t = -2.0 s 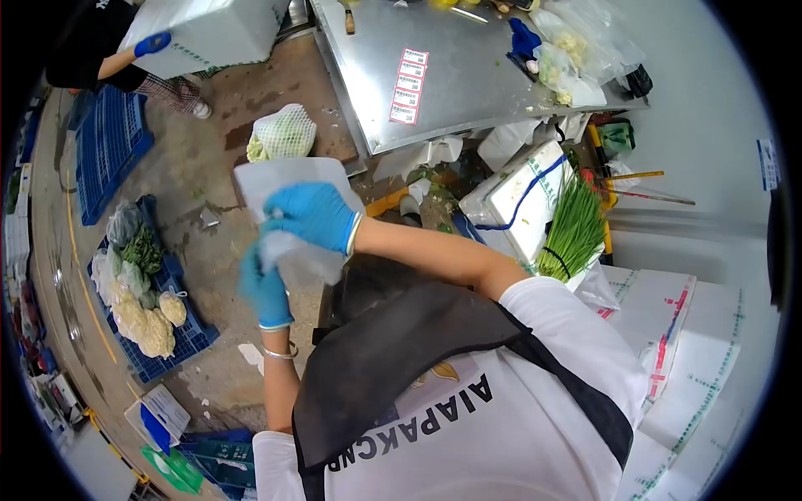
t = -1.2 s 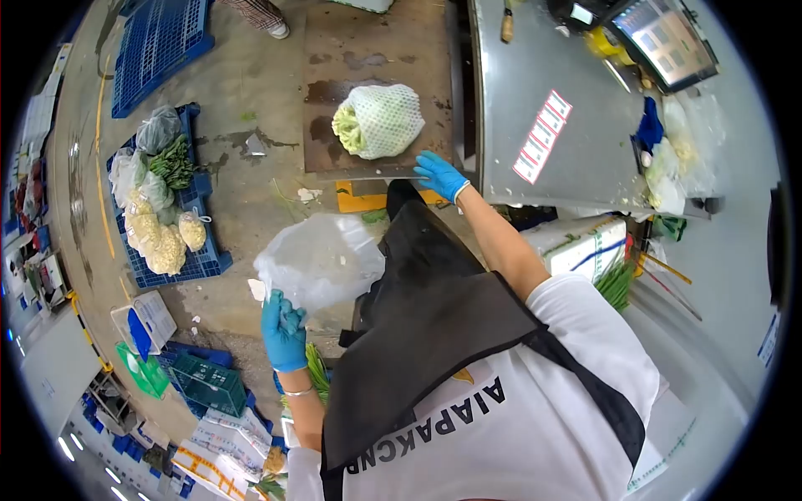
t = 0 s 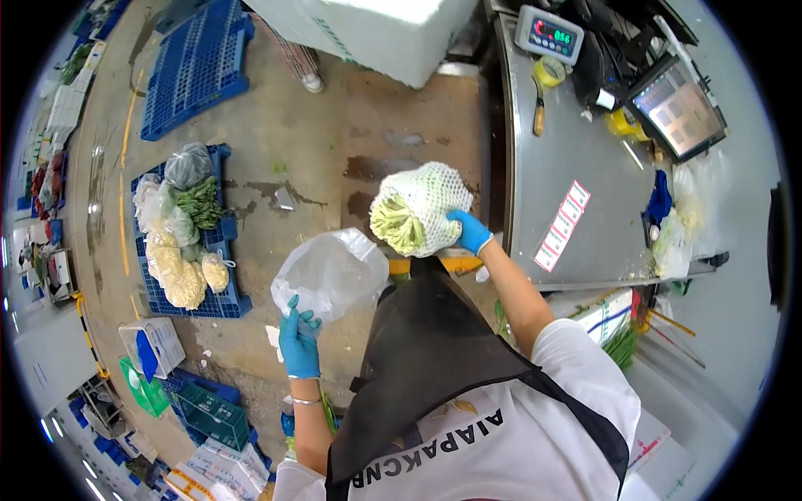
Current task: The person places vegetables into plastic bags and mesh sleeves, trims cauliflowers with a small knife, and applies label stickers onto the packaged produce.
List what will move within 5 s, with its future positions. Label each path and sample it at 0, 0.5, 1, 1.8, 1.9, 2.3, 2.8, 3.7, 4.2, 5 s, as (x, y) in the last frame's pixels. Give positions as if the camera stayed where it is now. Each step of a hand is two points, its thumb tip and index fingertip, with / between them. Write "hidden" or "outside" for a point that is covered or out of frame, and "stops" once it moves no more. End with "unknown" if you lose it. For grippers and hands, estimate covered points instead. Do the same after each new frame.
translucent plastic bag: (330, 276) (281, 305) (297, 325) (358, 414) (390, 406) (425, 448) (434, 472) (684, 286) (691, 270) (705, 263)
cauliflower in mesh sleeve: (420, 209) (393, 273) (329, 295) (383, 343) (407, 346) (412, 388) (552, 348) (674, 281) (673, 264) (688, 258)
strip of red-bordered labels: (561, 227) (561, 227) (561, 227) (561, 227) (561, 227) (561, 227) (561, 227) (561, 227) (560, 223) (607, 257)
barcode label sticker: (563, 227) (563, 227) (563, 227) (563, 227) (563, 227) (563, 227) (563, 227) (563, 227) (563, 227) (582, 244)
left hand: (293, 313)/(295, 298) (284, 309)/(290, 295) (312, 341)/(327, 333) (345, 366)/(326, 328) (372, 356)/(354, 315) (402, 402)/(395, 400) (398, 382)/(397, 350) (701, 262)/(703, 252) (547, 238)/(540, 228) (597, 254)/(593, 243)
right hand: (448, 214)/(435, 208) (412, 243)/(389, 247) (352, 306)/(347, 308) (362, 359)/(347, 350) (354, 358)/(353, 353) (434, 292)/(432, 287) (407, 385)/(396, 381) (691, 251)/(681, 250) (632, 278)/(628, 264) (613, 241)/(612, 240)

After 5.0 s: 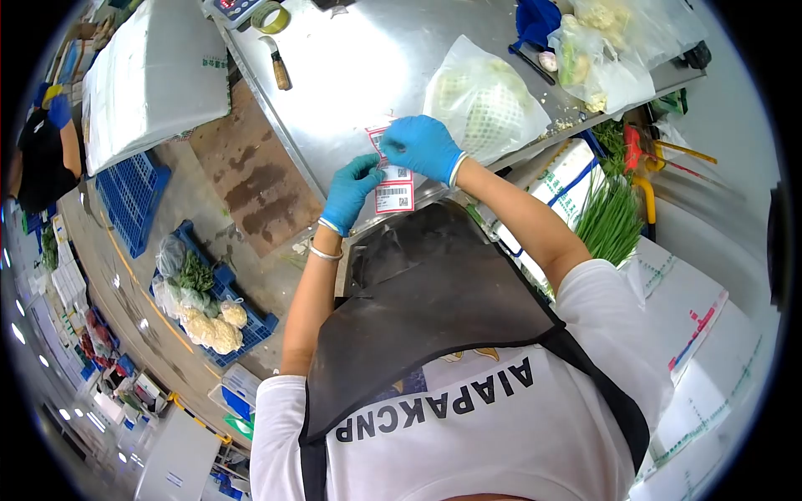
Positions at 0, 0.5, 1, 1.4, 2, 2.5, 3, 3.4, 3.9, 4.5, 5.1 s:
translucent plastic bag: (482, 100) (482, 100) (482, 100) (482, 100) (405, 123) (168, 412) (219, 362) (164, 343) hidden hidden hidden
cauliflower in mesh sleeve: (485, 103) (485, 103) (485, 103) (485, 103) (418, 124) (162, 422) (215, 361) (163, 344) hidden hidden hidden
strip of red-bordered labels: (392, 169) (404, 164) (368, 152) (364, 155) (364, 155) (354, 162) (372, 123) stops
barcode label sticker: (391, 158) (400, 156) (497, 110) (480, 97) (322, 189) (194, 295) hidden hidden hidden hidden hidden
left hand: (381, 174)/(379, 158) (395, 171)/(396, 156) (345, 160)/(347, 155) (434, 185)/(411, 160) (447, 123)/(440, 137) (217, 374)/(218, 372) (231, 349)/(233, 352) (175, 353)/(173, 348) (225, 264)/(230, 259) (459, 208)/(471, 183) (470, 189)/(479, 171)
right hand: (387, 146)/(392, 141) (403, 147)/(407, 140) (497, 131)/(492, 121) (457, 94)/(485, 60) (420, 183)/(419, 171) (390, 162)/(361, 150) (344, 58)/(340, 30) (273, 265)/(268, 244) (359, 334)/(366, 323) (468, 240)/(464, 237) (532, 134)/(532, 133)

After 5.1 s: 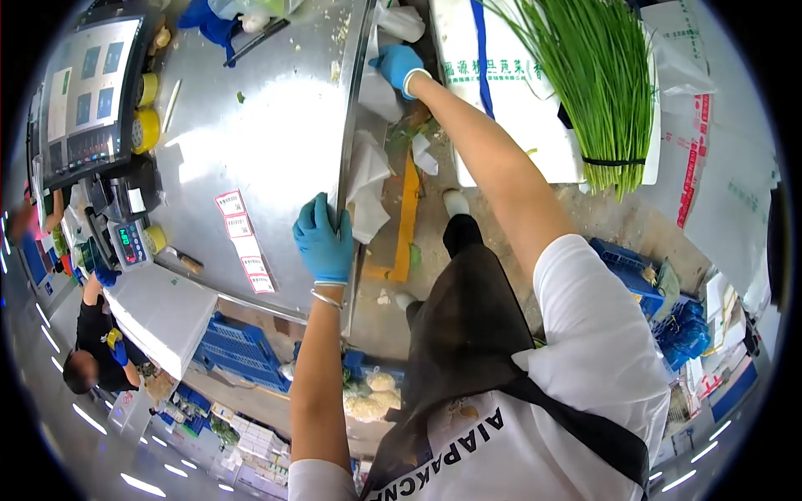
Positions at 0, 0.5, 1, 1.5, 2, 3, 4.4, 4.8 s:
translucent plastic bag: (380, 90) (394, 46) (404, 103) (435, 332) (417, 383) (660, 378) (686, 267) (682, 276)
left hand: (343, 214)/(323, 195) (340, 213)/(321, 194) (333, 234)/(313, 222) (406, 323)/(373, 312) (426, 399)/(427, 383) (644, 390)/(649, 375) (679, 294)/(673, 281) (677, 299)/(671, 288)
right hand: (371, 61)/(377, 58) (410, 11)/outside (408, 84)/(409, 80) (464, 309)/(469, 297) (443, 397)/(443, 388) (691, 354)/(689, 343) (751, 234)/(759, 218) (756, 242)/(762, 229)

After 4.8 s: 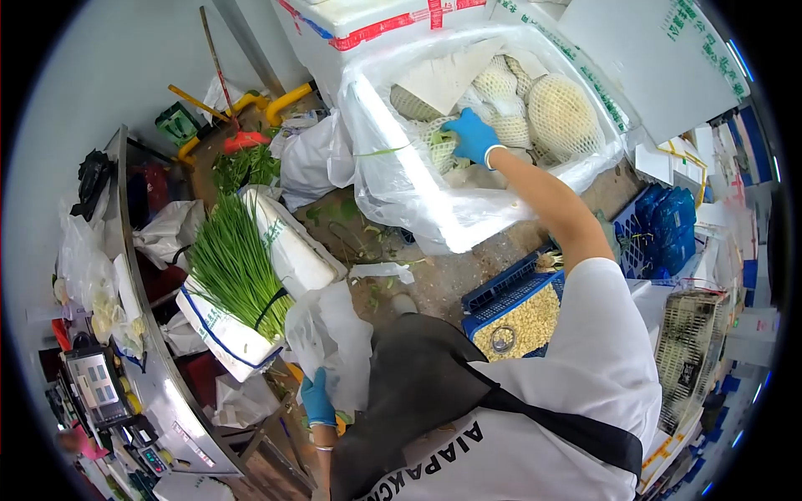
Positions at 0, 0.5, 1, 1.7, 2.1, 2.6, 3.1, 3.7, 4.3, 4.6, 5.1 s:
translucent plastic bag: (330, 344) (331, 342) (320, 312) (356, 335) (299, 418) (273, 443) (281, 423) (289, 432) (309, 392) (336, 367) (355, 348)
cauliflower in mesh sleeve: (441, 144) (457, 144) hidden hidden (304, 405) (298, 434) (304, 437) (289, 436) (308, 407) (341, 360) (364, 335)
cauliflower in mesh sleeve: hidden hidden hidden hidden hidden hidden hidden hidden (457, 137) (457, 137) (438, 137)
left hand: (319, 371)/(320, 364) (322, 367)/(323, 362) (311, 346)/(312, 338) (332, 371)/(336, 363) (269, 446)/(274, 437) (259, 491)/(256, 487) (278, 473)/(274, 466) (274, 492)/(269, 483) (281, 437)/(286, 438) (304, 411)/(310, 416) (334, 379)/(341, 380)
right hand: (458, 151)/(447, 130) (456, 124)/(449, 107) unknown

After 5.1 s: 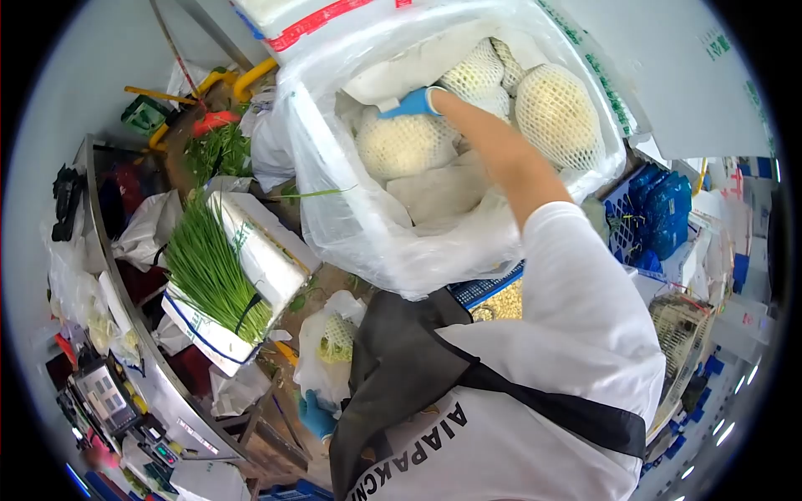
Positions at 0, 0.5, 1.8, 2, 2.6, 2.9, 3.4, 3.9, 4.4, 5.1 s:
translucent plastic bag: (328, 351) (332, 356) (285, 481) (271, 494) (260, 490) (258, 468) stops
cauliflower in mesh sleeve: (336, 339) (336, 349) (281, 467) (275, 482) (262, 476) (251, 453) stops
cauliflower in mesh sleeve: (401, 144) (398, 168) (293, 490) (299, 496) (264, 500) (257, 477) stops
white foam box: (211, 482) (211, 482) (211, 482) (211, 482) (211, 482) (211, 482) (210, 498) (204, 500) outside outside
left hand: (307, 392)/(314, 392) (309, 400)/(315, 403) outside outside outside (274, 499)/(276, 498) (221, 500)/outside outside outside (209, 500)/outside
right hand: (380, 118)/(382, 93) (411, 167)/(405, 127) (281, 500)/(276, 494) outside/(279, 496) (231, 493)/(230, 488) (238, 486)/(237, 481) (212, 469)/(196, 462) stops

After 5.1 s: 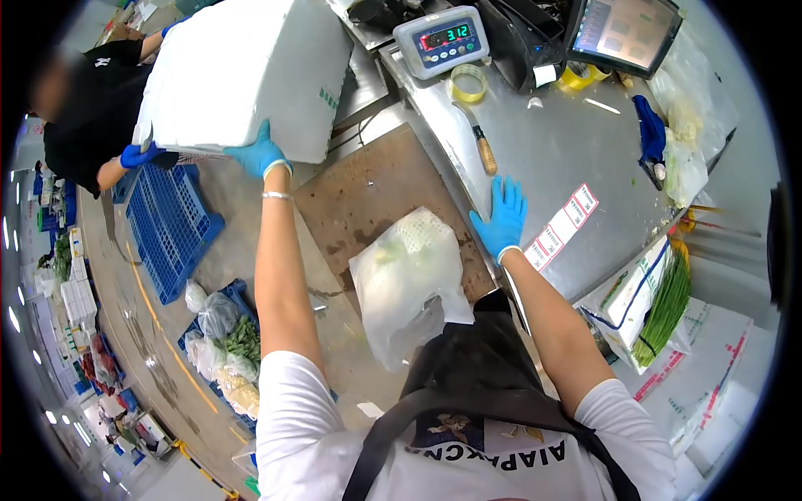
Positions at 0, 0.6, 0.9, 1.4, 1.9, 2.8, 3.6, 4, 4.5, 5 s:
strip of red-bordered labels: (560, 228) (560, 228) (560, 228) (560, 228) (560, 228) (560, 228) (560, 228) (569, 218) (563, 244) (558, 242)
translucent plastic bag: (407, 282) (407, 282) (407, 282) (409, 286) (424, 301) (432, 296) (438, 286) (448, 291) stops
cauliflower in mesh sleeve: (424, 254) (424, 254) (424, 254) (430, 266) (443, 283) (449, 280) (443, 270) (451, 273) stops
cauliflower in mesh sleeve: (386, 278) (386, 278) (386, 278) (385, 292) (398, 308) (410, 303) (419, 297) (440, 311) stops
barcode label sticker: (574, 212) (574, 212) (574, 212) (574, 212) (574, 212) (574, 212) (574, 212) (575, 210) (569, 222) (607, 196)
left hand: (269, 121)/(228, 143) (333, 312)/(323, 300) (395, 369)/(347, 368) (366, 353)/(375, 348) (422, 343)/(417, 322) (439, 336)/(432, 306) (462, 325)/(450, 315) (572, 246)/(553, 221) (575, 245)/(575, 235) (568, 247)/(554, 236)
right hand: (476, 212)/(500, 178) (476, 219)/(501, 185) (468, 294)/(494, 244) (471, 304)/(463, 298) (416, 347)/(414, 340) (435, 329)/(428, 322) (470, 299)/(467, 285) (587, 234)/(588, 220) (583, 240)/(581, 229) (624, 204)/(616, 204)

